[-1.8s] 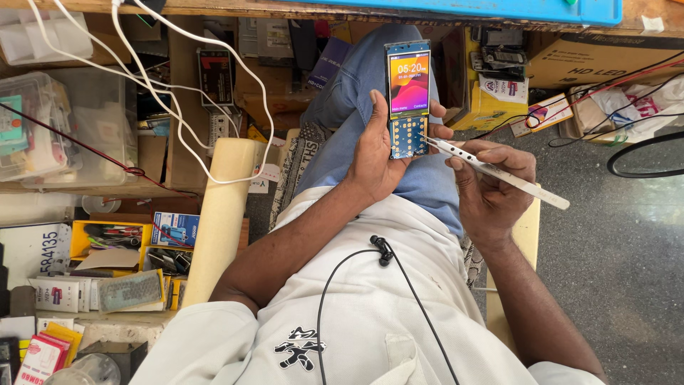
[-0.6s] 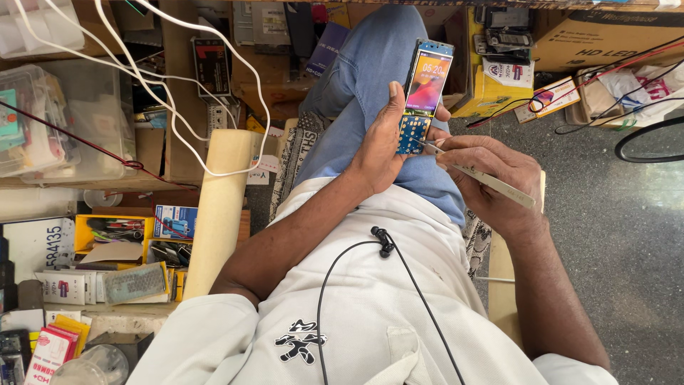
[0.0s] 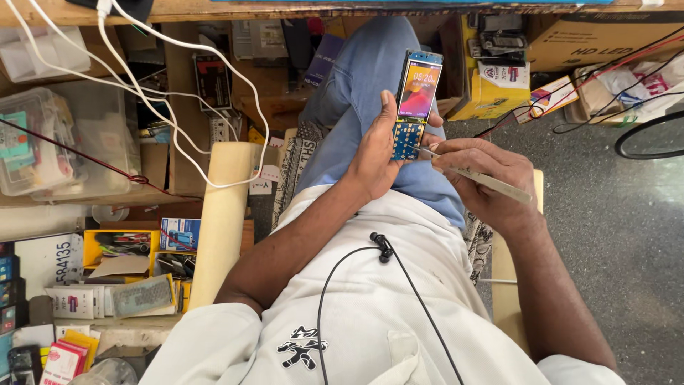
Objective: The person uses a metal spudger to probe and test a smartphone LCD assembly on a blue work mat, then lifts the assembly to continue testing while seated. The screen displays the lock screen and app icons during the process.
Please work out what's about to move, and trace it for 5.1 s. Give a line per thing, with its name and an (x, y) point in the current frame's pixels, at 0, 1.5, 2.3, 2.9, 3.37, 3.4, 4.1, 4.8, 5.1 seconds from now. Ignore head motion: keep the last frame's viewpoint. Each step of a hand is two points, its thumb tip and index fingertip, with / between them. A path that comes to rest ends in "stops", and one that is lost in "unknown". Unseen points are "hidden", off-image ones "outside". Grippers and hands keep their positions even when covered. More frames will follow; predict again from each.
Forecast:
long metal tweezers: (476, 175) (463, 184) (482, 159) (482, 160) (483, 158) (484, 157) (493, 161) (492, 157) (491, 154)
right hand: (438, 167)/(442, 160) (439, 177)/(434, 170) (439, 160)/(445, 149) (440, 159)/(446, 150) (442, 159)/(447, 150) (442, 159)/(447, 150) (447, 161)/(454, 152) (447, 159)/(454, 149) (445, 156)/(453, 147)

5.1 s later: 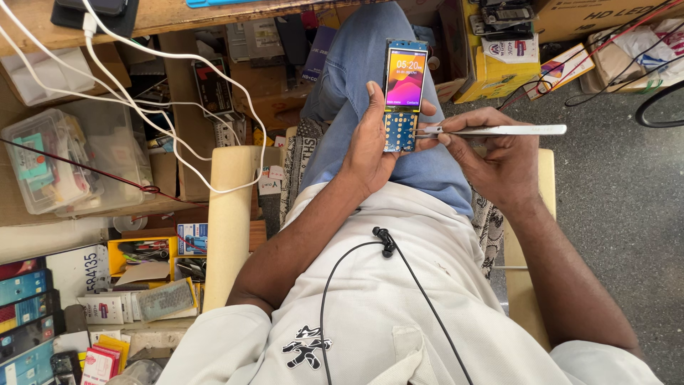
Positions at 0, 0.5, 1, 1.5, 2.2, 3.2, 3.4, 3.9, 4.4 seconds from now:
long metal tweezers: (489, 130) (482, 133) (479, 135) (485, 128) (477, 140) (476, 139) (477, 137) (482, 136) (508, 126)
right hand: (442, 139)/(450, 128) (438, 143)/(442, 129) (436, 143)/(439, 129) (440, 138)/(444, 128) (434, 145)/(435, 132) (433, 150)/(436, 135) (433, 149)/(436, 132) (435, 150)/(437, 136) (452, 133)/(455, 120)

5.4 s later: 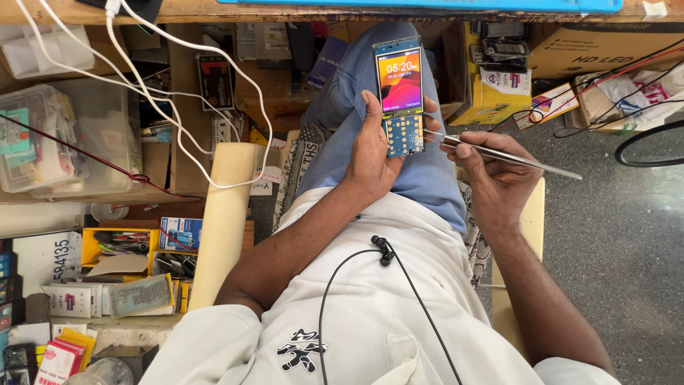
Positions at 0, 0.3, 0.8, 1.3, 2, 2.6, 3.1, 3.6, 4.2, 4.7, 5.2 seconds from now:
left hand: (362, 92)/(421, 100) (363, 94)/(421, 99) (359, 93)/(420, 97) (361, 93)/(420, 96) (358, 96)/(412, 87) (358, 95)/(414, 86) (358, 95)/(415, 85) (356, 94)/(415, 85) (357, 94)/(413, 85) (362, 94)/(417, 90) (365, 94)/(419, 92)

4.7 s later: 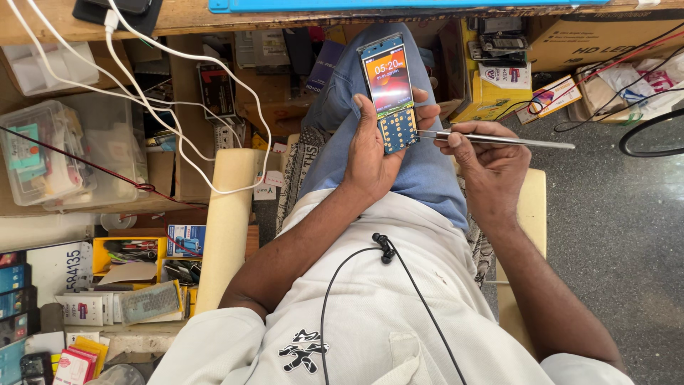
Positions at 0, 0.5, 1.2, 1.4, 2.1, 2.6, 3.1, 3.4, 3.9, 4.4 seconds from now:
phone circuit board with LCD screen: (390, 95) (391, 96) (390, 98) (390, 99) (396, 90) (396, 92) (400, 96) (407, 100) stops
left hand: (354, 97)/(409, 90) (357, 98)/(411, 92) (356, 101)/(408, 94) (355, 98)/(409, 91) (415, 125)/(417, 71) (413, 127)/(416, 73) (415, 131)/(419, 75) (418, 138)/(430, 84) stops
right hand: (453, 135)/(454, 129) (451, 134)/(452, 130) (450, 136)/(452, 131) (449, 135)/(451, 130) (455, 136)/(457, 130) (460, 136)/(459, 131) (467, 137)/(466, 134) (468, 134)/(468, 130) (467, 131)/(467, 126) (466, 129)/(466, 125)

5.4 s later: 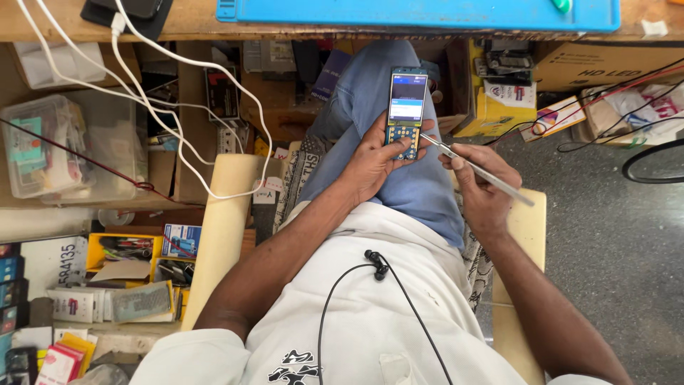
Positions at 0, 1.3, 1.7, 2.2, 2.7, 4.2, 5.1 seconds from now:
long metal tweezers: (478, 170) (449, 182) (448, 181) (467, 168) (469, 166) stops
left hand: (407, 138)/(408, 106) (405, 138)/(406, 106) (403, 136)/(403, 103) (402, 137)/(405, 102) (392, 141)/(401, 96) stops
right hand: (454, 158)/(455, 145) (427, 171)/(430, 155) (426, 169)/(428, 153) (449, 165)/(452, 151) (447, 164)/(445, 151) (444, 161)/(440, 152) (444, 160)/(439, 151)

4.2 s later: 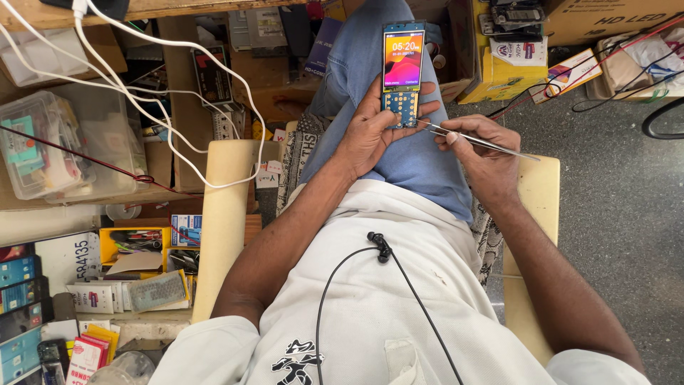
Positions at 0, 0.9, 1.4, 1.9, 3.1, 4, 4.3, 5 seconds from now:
long metal tweezers: (480, 141) (482, 140) (481, 141) (481, 138) (484, 138) (482, 136) (480, 138) (439, 172)
right hand: (449, 135)/(445, 125) (449, 133)/(444, 124) (450, 134)/(445, 124) (449, 133)/(444, 124) (448, 132)/(443, 122) (447, 131)/(441, 122) (453, 130)/(448, 118) (427, 161)/(419, 151)

